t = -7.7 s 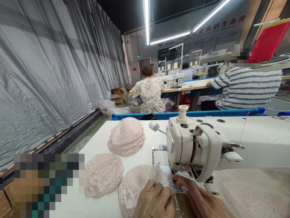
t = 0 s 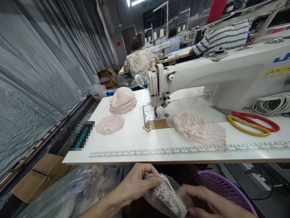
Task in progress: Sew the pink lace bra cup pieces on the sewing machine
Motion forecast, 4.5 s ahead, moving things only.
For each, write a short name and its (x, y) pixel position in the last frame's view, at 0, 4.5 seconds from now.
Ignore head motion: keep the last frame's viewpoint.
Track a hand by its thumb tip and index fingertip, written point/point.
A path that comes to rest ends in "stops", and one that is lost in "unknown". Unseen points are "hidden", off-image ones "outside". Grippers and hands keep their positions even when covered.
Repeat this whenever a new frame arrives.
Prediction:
pink lace bra cup piece: (164, 195) (143, 115)
left hand: (166, 180)/(160, 182) (158, 120)/(157, 117)
right hand: (189, 207)/(180, 208) (167, 118)/(161, 118)

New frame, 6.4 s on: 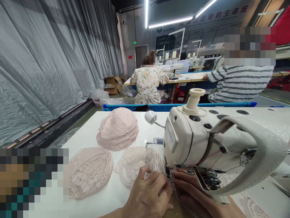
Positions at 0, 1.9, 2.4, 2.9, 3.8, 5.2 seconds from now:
left hand: (175, 198)/(170, 187) (174, 192)/(170, 186) (176, 194)/(169, 178) (175, 192)/(173, 189) (171, 186)/(173, 188) (174, 190)/(173, 188)

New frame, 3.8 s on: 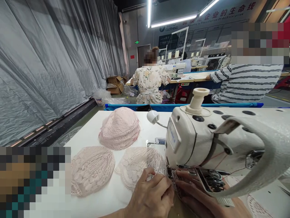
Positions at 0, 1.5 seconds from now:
right hand: (190, 189)/(178, 181) (187, 192)/(181, 189)

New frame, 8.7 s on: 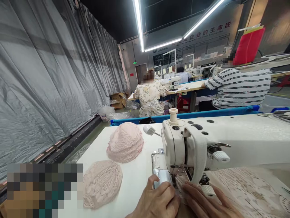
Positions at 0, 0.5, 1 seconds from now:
pink lace bra cup piece: (180, 194) (178, 210) outside
left hand: (178, 198)/(178, 197) outside outside

